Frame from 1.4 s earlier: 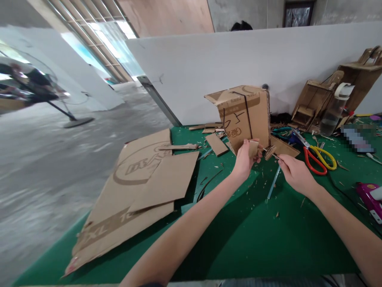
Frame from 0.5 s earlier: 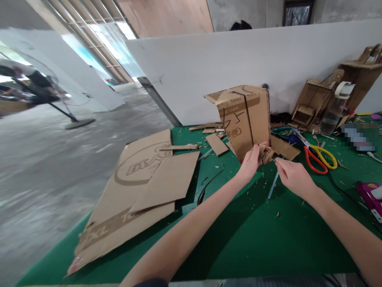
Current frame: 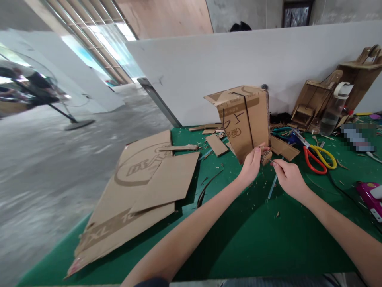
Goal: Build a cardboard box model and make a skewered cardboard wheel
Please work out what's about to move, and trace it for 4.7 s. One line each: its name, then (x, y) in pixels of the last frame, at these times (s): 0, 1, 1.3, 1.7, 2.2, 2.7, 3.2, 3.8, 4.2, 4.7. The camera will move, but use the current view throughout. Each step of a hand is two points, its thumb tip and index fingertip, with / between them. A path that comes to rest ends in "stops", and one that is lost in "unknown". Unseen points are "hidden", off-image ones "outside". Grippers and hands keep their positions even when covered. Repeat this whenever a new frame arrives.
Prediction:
small layered cardboard wheel piece: (266, 155) (266, 156) (266, 155) (268, 157) (265, 153) (271, 154) (277, 160) (275, 158) stops
thin wooden skewer: (271, 160) (271, 162) (271, 162) (273, 162) (274, 158) (280, 157) hidden hidden hidden hidden
left hand: (259, 146)/(268, 147) (261, 149)/(269, 150) (265, 152)/(267, 148) (264, 151)/(268, 151) (272, 154)/(268, 144) (267, 148)/(272, 149) (280, 158)/(283, 153) (277, 160)/(280, 151) stops
right hand: (273, 165)/(273, 173) (272, 162)/(271, 169) (272, 162)/(273, 168) (275, 166)/(273, 174) (271, 162)/(274, 167) (279, 154)/(280, 154) (282, 155)/(273, 151) stops

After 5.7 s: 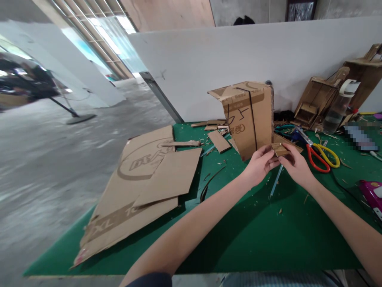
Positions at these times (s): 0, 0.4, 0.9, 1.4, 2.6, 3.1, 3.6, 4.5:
small layered cardboard wheel piece: (279, 150) (276, 152) (272, 155) (271, 152) (273, 146) (264, 133) (268, 132) (269, 136)
scissors with red and yellow handles: (315, 150) (315, 150) (315, 150) (315, 150) (319, 136) (303, 143) (289, 161) (289, 161)
left hand: (275, 151)/(278, 147) (273, 153)/(274, 150) (270, 159)/(271, 155) (276, 156)/(277, 153) (276, 149)/(276, 145) (265, 134)/(266, 135) (273, 137)/(272, 136) (272, 141)/(271, 141)
right hand: (279, 158)/(279, 144) (276, 159)/(276, 148) (272, 165)/(271, 159) (274, 164)/(277, 146) (307, 143)/(315, 134) (294, 156)/(293, 139) (282, 169)/(280, 150) (281, 171)/(281, 152)

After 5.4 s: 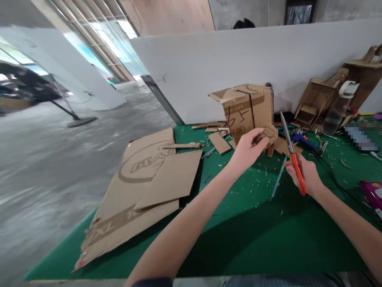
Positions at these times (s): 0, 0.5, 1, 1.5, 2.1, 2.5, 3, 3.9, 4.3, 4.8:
left hand: (269, 139)/(272, 134) (270, 138)/(271, 131) (272, 140)/(273, 138) (264, 135)/(259, 129) (269, 138)/(265, 134) (272, 138)/(269, 137) (268, 135)/(261, 135) (273, 140)/(265, 142) stops
right hand: (285, 166)/(287, 155) (281, 172)/(284, 151) (282, 165)/(285, 156) (282, 168)/(283, 153) (282, 170)/(282, 155) (283, 163)/(286, 161) (282, 170)/(283, 154) (281, 168)/(282, 158) (281, 168)/(283, 157) (282, 171)/(282, 161)

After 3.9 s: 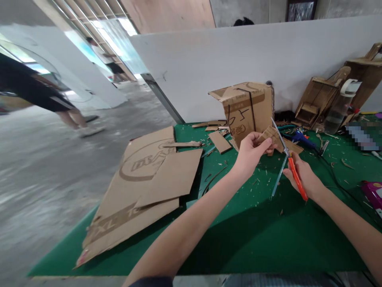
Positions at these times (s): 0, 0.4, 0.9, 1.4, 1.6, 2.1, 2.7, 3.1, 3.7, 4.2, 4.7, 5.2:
small layered cardboard wheel piece: (270, 138) (270, 138) (268, 139) (267, 141) (267, 141) (266, 143) (266, 142) (269, 141) (269, 140) (273, 138) (267, 131) (272, 137)
left hand: (274, 139)/(266, 141) (274, 139)/(266, 142) (273, 141)/(268, 141) (270, 143)/(268, 143) (270, 143)/(267, 144) (270, 147)/(267, 147) (269, 143)/(266, 148) (271, 136)/(267, 143) (273, 139)/(269, 147) (275, 137)/(272, 143) (266, 132)/(265, 121) (274, 134)/(267, 136)
right hand: (282, 167)/(283, 157) (282, 167)/(284, 156) (283, 170)/(283, 160) (285, 168)/(287, 155) (284, 170)/(285, 158) (286, 172)/(286, 158) (284, 172)/(284, 156) (283, 168)/(284, 157) (283, 175)/(285, 162) (288, 164)/(290, 160) (286, 166)/(288, 154) (284, 167)/(284, 161)

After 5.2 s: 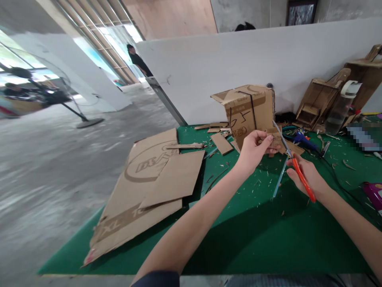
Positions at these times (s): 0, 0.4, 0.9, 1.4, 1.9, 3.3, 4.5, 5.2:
left hand: (275, 136)/(268, 137) (277, 136)/(271, 139) (271, 137)/(271, 132) (276, 139)/(269, 136) (276, 141)/(271, 138) (275, 142)/(268, 136) (278, 144)/(271, 140) (266, 136)/(264, 130)
right hand: (285, 168)/(285, 163) (291, 162)/(293, 162) (285, 169)/(286, 157) (286, 168)/(285, 162) (286, 167)/(285, 162) (286, 166)/(287, 155) (288, 164)/(289, 159) (286, 169)/(287, 157)

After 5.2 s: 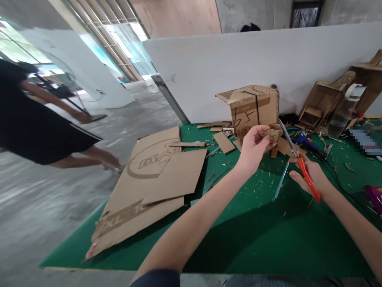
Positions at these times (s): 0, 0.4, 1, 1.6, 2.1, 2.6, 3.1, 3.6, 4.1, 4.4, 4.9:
small layered cardboard wheel piece: (273, 134) (275, 139) (276, 137) (274, 137) (277, 142) (277, 141) (274, 140) (274, 141) (273, 141) (270, 139) (273, 137)
left hand: (270, 136)/(268, 130) (274, 139)/(272, 132) (276, 139)/(273, 133) (273, 137)/(272, 130) (278, 141)/(274, 137) (276, 141)/(274, 136) (275, 140)/(267, 134) (274, 141)/(268, 134) (273, 142)/(266, 132) (268, 139)/(267, 130) (274, 138)/(270, 135)
right hand: (289, 170)/(289, 158) (286, 171)/(287, 163) (291, 164)/(294, 166) (287, 170)/(291, 153) (288, 167)/(291, 155) (287, 167)/(292, 156) (287, 168)/(291, 158) (286, 171)/(290, 161) (290, 169)/(294, 160) (294, 163)/(298, 166) (288, 171)/(290, 159)

